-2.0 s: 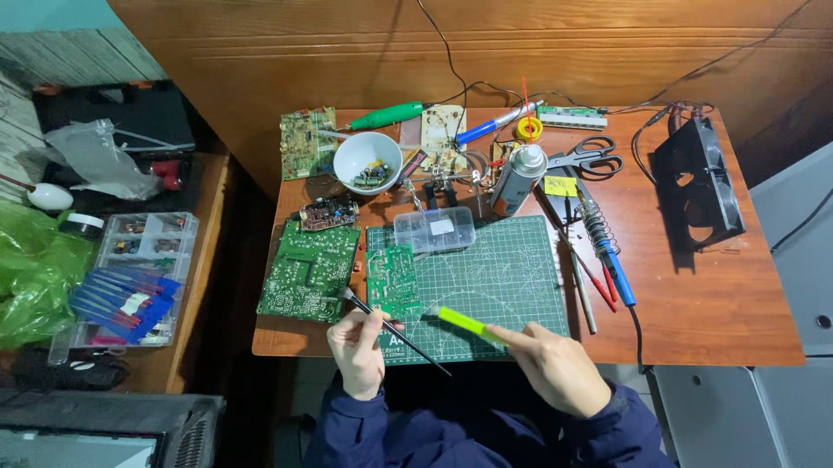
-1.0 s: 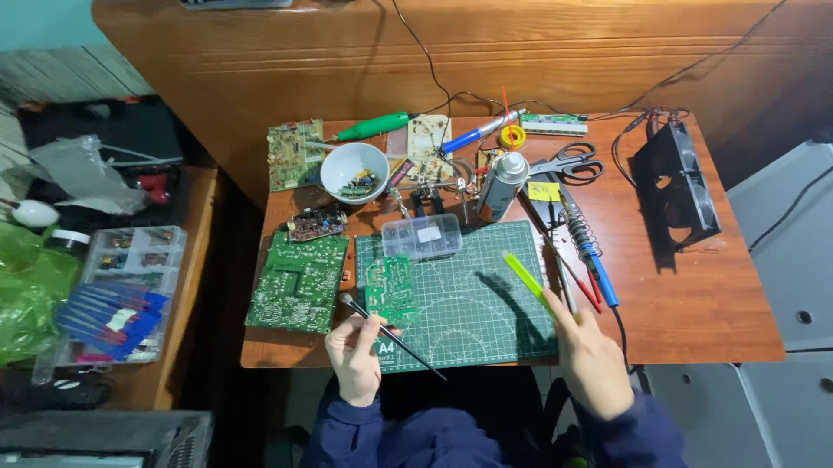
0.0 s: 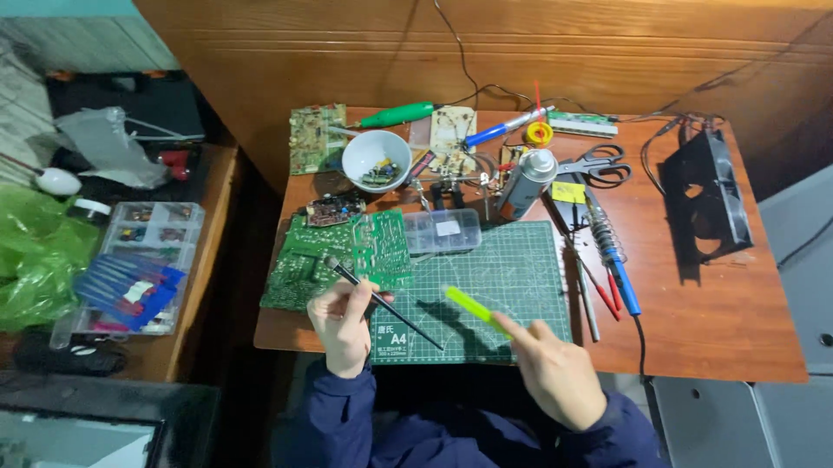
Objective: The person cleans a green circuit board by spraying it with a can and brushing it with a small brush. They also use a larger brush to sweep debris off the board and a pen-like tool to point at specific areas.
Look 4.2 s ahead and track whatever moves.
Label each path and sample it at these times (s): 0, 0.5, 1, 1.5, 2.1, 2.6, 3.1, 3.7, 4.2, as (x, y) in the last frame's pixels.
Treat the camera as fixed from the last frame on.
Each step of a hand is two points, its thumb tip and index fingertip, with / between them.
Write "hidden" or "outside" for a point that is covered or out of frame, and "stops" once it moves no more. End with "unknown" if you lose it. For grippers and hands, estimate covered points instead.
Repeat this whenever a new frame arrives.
small green circuit board: (381, 251) (385, 259) (374, 260) (375, 263) (382, 266) (392, 270) (390, 269) (372, 266) (372, 266)
neon green brush: (483, 313) (481, 287) (477, 287) (454, 279) (508, 291) (555, 257) (553, 246) (552, 255) (552, 255)
metal tweezers: (427, 259) (427, 259) (427, 259) (427, 259) (427, 259) (427, 259) (427, 259) (416, 260) (412, 310)
left hand: (365, 284)/(371, 298) (369, 293)/(377, 303) (357, 296)/(365, 307) (359, 296)/(368, 309) (366, 298)/(374, 309) (376, 300)/(386, 310) (375, 298)/(385, 310) (357, 298)/(368, 310) (357, 301)/(367, 314)
right hand: (515, 346)/(498, 311) (510, 320)/(496, 291) (503, 320)/(493, 287) (487, 308)/(467, 280) (537, 327)/(524, 292) (578, 319)/(570, 271) (569, 302)/(571, 259) (430, 268)/(432, 261) (446, 313)/(458, 315)

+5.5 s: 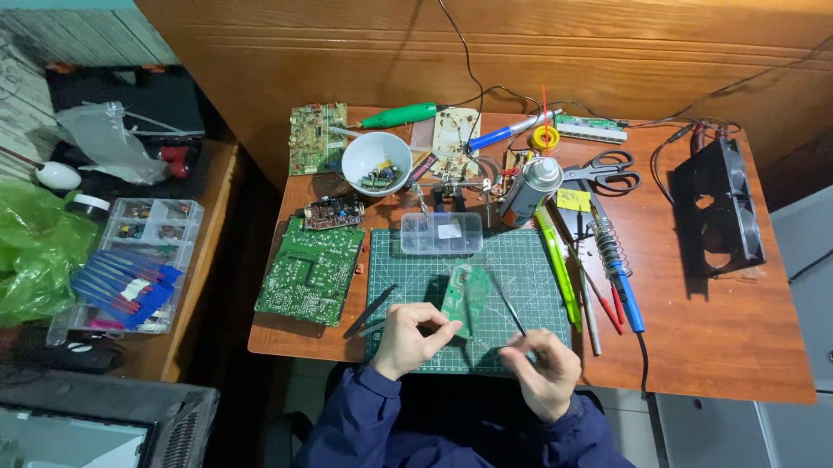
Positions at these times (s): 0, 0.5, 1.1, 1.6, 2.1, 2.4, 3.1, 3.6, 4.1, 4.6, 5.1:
thin black brush: (513, 316) (523, 342) (492, 348) (500, 354) (494, 349) (502, 355) (503, 352) (500, 352) (509, 352) (510, 345) (523, 342)
left hand: (461, 322)/(450, 334) (448, 317)/(432, 327) (436, 308)/(432, 275) (437, 307)/(436, 279) (437, 308)/(436, 283) (436, 305)/(439, 286) (439, 308)/(437, 286) stops
right hand: (503, 349)/(518, 354) (548, 350)/(519, 357) (489, 346)/(469, 337) (499, 350)/(484, 362) (498, 353)/(480, 349) (507, 354)/(485, 358) (505, 349)/(485, 362) (500, 350)/(479, 347) (517, 349)/(493, 344) (511, 341)/(493, 334) (527, 345)/(508, 330)

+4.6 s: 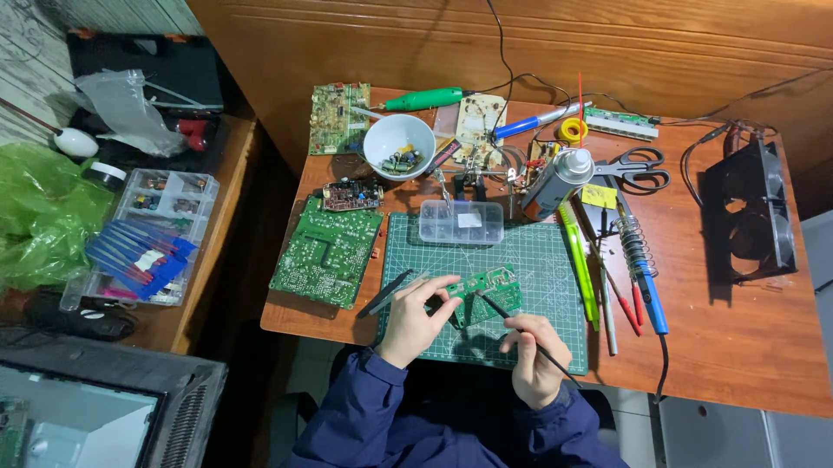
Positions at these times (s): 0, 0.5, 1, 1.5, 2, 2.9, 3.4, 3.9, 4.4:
small green circuit board: (485, 296) (485, 296) (487, 296) (484, 298) (498, 318) (495, 320) stops
thin black brush: (527, 338) (541, 335) (561, 335) (560, 324) (548, 320) (545, 327) (546, 324) (552, 318) (552, 318)
left hand: (457, 300)/(458, 278) (457, 300)/(460, 279) (459, 300)/(462, 286) (456, 299)/(461, 290) (469, 322)/(466, 303) (463, 305)/(463, 305) (469, 304)/(465, 313) (468, 308)/(471, 311) (471, 313)/(476, 313)
right hand: (528, 334)/(510, 325) (545, 338)/(526, 322) (567, 346)/(549, 323) (561, 320)/(543, 304) (536, 313)/(536, 303) (531, 321)/(532, 313) (531, 317)/(536, 308) (540, 312)/(541, 301) (539, 312)/(540, 299)

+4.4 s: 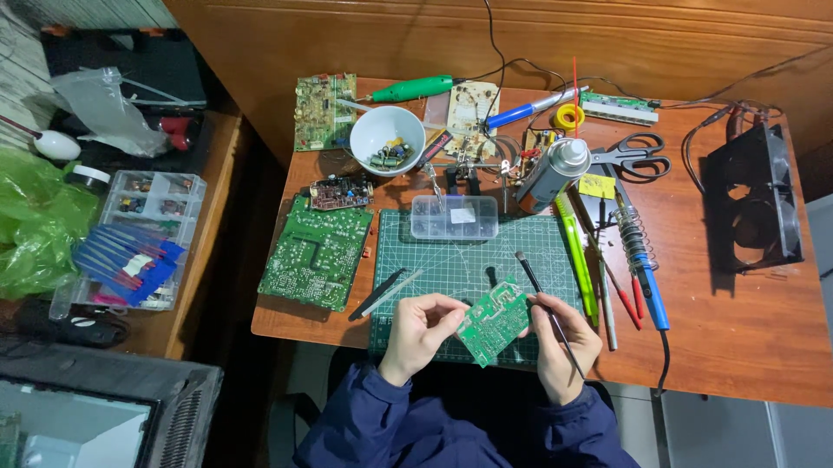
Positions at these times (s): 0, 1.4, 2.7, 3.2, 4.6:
small green circuit board: (493, 324) (494, 293) (492, 294) (490, 292) (465, 273)
thin black brush: (549, 315) (539, 326) (539, 319) (536, 316) (536, 300)
left hand: (465, 313)/(470, 313) (469, 316)/(469, 305) (469, 315)/(466, 304) (475, 325)/(465, 285) (448, 299)/(445, 275)
right hand: (536, 309)/(537, 295) (516, 320)/(522, 304) (516, 322)/(528, 304) (512, 324)/(525, 301) (528, 311)/(532, 304)

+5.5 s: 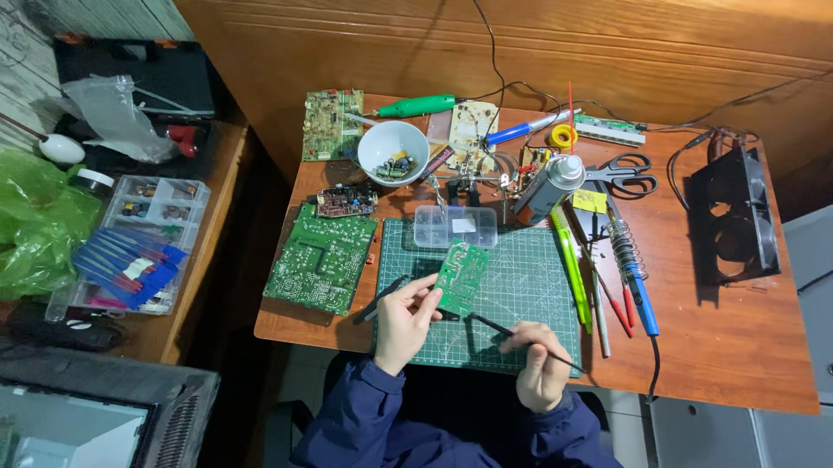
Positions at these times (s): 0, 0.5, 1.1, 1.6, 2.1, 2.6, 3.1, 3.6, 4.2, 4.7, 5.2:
thin black brush: (521, 341) (511, 334) (538, 299) (518, 294) stops
spray can with red straw: (549, 190) (549, 190) (549, 190) (549, 190) (560, 197) (537, 358) (525, 373) (521, 374) (520, 377) (521, 377) (534, 372)
left hand: (439, 293)/(439, 276) (441, 293)/(441, 281) (449, 301)/(442, 279) (438, 299)/(429, 268) (433, 294)/(431, 279) (424, 290)/(422, 275) (421, 285)/(419, 270) (420, 284)/(417, 268) (419, 285)/(408, 260) stops
right hand: (540, 348)/(512, 344) (529, 349)/(502, 335) (538, 324)/(532, 300) (533, 242)/(592, 201) (531, 192)/(583, 162) (527, 375)/(592, 325) (499, 378)/(515, 337) (497, 381)/(511, 341) (496, 381)/(511, 344) (496, 381)/(511, 342) (509, 377)/(528, 340)

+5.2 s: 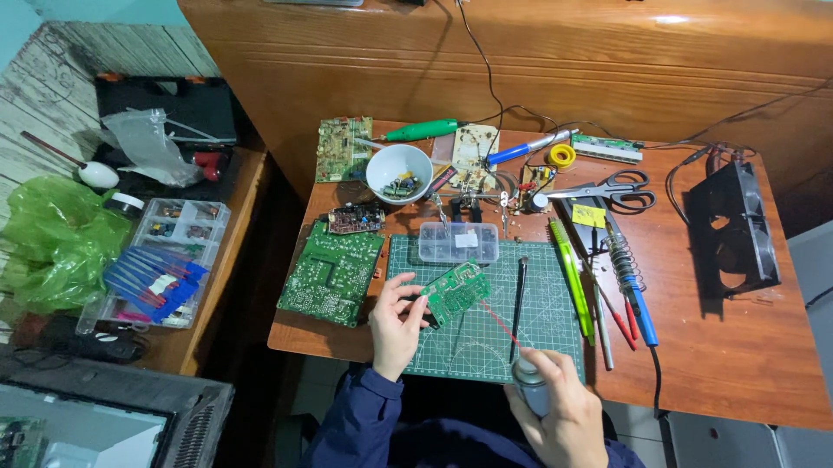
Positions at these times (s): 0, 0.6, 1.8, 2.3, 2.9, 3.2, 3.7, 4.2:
small green circuit board: (456, 292) (460, 297) (455, 304) (465, 300) (465, 296) (468, 294) (480, 299) (480, 299)
thin black brush: (518, 308) (518, 308) (518, 308) (519, 303) (531, 307) (545, 325) (531, 336) (514, 336)
spray can with red straw: (534, 383) (582, 282) (548, 206) stops
left hand: (423, 298)/(413, 276) (425, 299)/(410, 272) (430, 300)/(418, 276) (442, 316)/(423, 276) (448, 331)/(429, 279) (454, 329)/(435, 280) (463, 335)/(450, 287) (458, 330)/(451, 284)
right hand: (510, 388)/(527, 351) (564, 281)/(623, 251) (539, 220)/(593, 183) (509, 312)/(528, 307) (531, 320)/(540, 312) (531, 335)/(537, 328) (513, 332)/(504, 321) (499, 332)/(487, 320)

